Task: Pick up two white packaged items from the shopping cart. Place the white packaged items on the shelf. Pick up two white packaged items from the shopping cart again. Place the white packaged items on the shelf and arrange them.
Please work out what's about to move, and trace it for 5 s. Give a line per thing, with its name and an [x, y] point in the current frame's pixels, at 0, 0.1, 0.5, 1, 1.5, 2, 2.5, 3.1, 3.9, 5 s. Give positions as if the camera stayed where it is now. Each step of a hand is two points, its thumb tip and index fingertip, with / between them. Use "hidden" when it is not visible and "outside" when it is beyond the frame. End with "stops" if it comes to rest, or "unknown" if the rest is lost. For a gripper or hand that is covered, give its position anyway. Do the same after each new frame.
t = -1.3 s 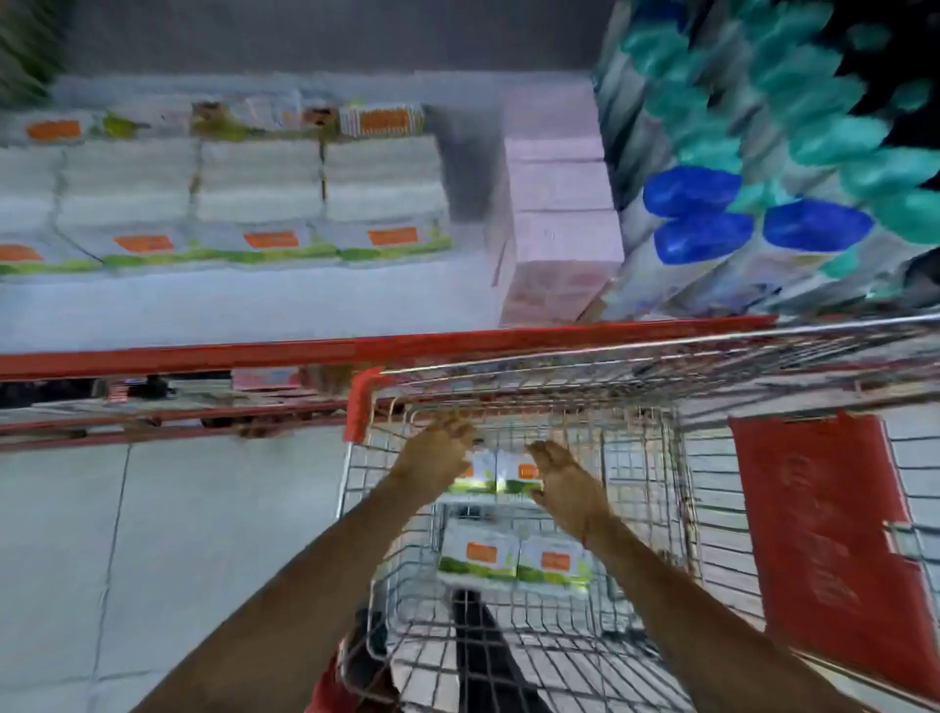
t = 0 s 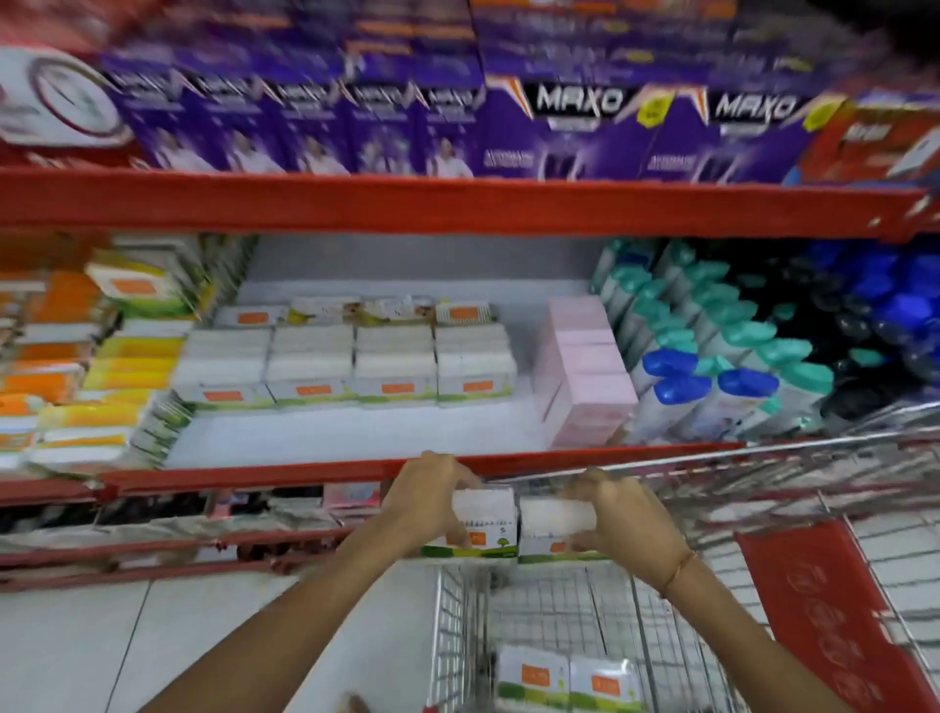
white cotton swab pack with orange label: [473, 525] [445, 497] [309, 401] [273, 437] [217, 437] stops
white cotton swab pack with orange label: [560, 528] [528, 499] [348, 408] [297, 431] [283, 426] [292, 431] stops
white cotton swab pack with orange label: [532, 678] [532, 678] [532, 678] [532, 678] [532, 678] [532, 678] [539, 669] [536, 686] [496, 552] [415, 427]
white cotton swab pack with orange label: [605, 687] [605, 687] [605, 687] [605, 687] [605, 687] [605, 687] [597, 676] [595, 695] [567, 565] [484, 425]
left hand: [474, 546]/[480, 485] [437, 520]/[442, 453] [251, 416]/[260, 357] [199, 457]/[213, 399] [259, 431]/[265, 390] [502, 494]/[497, 499] [541, 653]/[538, 616] [532, 691]/[526, 625] [492, 575]/[494, 513] [410, 444]/[415, 388]
right hand: [561, 546]/[556, 488] [531, 518]/[527, 458] [349, 422]/[354, 367] [298, 439]/[305, 403] [307, 429]/[303, 389] [505, 528]/[504, 519] [601, 697]/[599, 640] [601, 699]/[599, 658] [566, 579]/[584, 534] [486, 444]/[483, 393]

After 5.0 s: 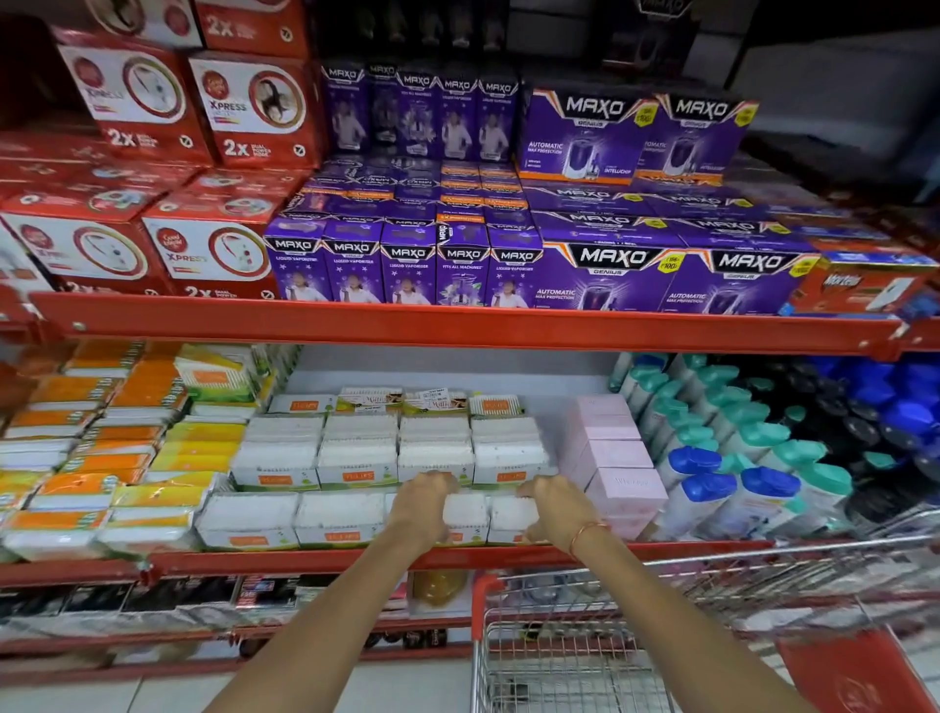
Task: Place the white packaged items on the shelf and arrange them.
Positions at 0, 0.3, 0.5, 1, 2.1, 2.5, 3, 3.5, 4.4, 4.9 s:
white cotton swab pack with orange label: [248, 520] [248, 520] [248, 520] [282, 508] [265, 493] stops
white cotton swab pack with orange label: [341, 517] [341, 517] [341, 517] [350, 513] [350, 490] stops
white cotton swab pack with orange label: [455, 517] [444, 518] [437, 517] [437, 517] [437, 517] [444, 510] [437, 489] stops
white cotton swab pack with orange label: [519, 517] [518, 515] [530, 516] [530, 516] [530, 516] [523, 510] [515, 490] stops
left hand: [452, 535]/[456, 479] [434, 511]/[419, 477] [315, 505]/[306, 536] [251, 503]/[247, 512] [396, 514]/[395, 545] [442, 502]/[430, 514] [433, 480]/[425, 494] [395, 480]/[392, 493] [304, 523]/[291, 449] [408, 522]/[385, 404]
right hand: [524, 537]/[519, 486] [474, 508]/[481, 485] [383, 537]/[388, 546] [348, 510]/[358, 518] [432, 525]/[435, 548] [523, 500]/[524, 519] [511, 480]/[514, 500] [470, 450]/[483, 479] [327, 504]/[347, 413] [419, 503]/[440, 392]

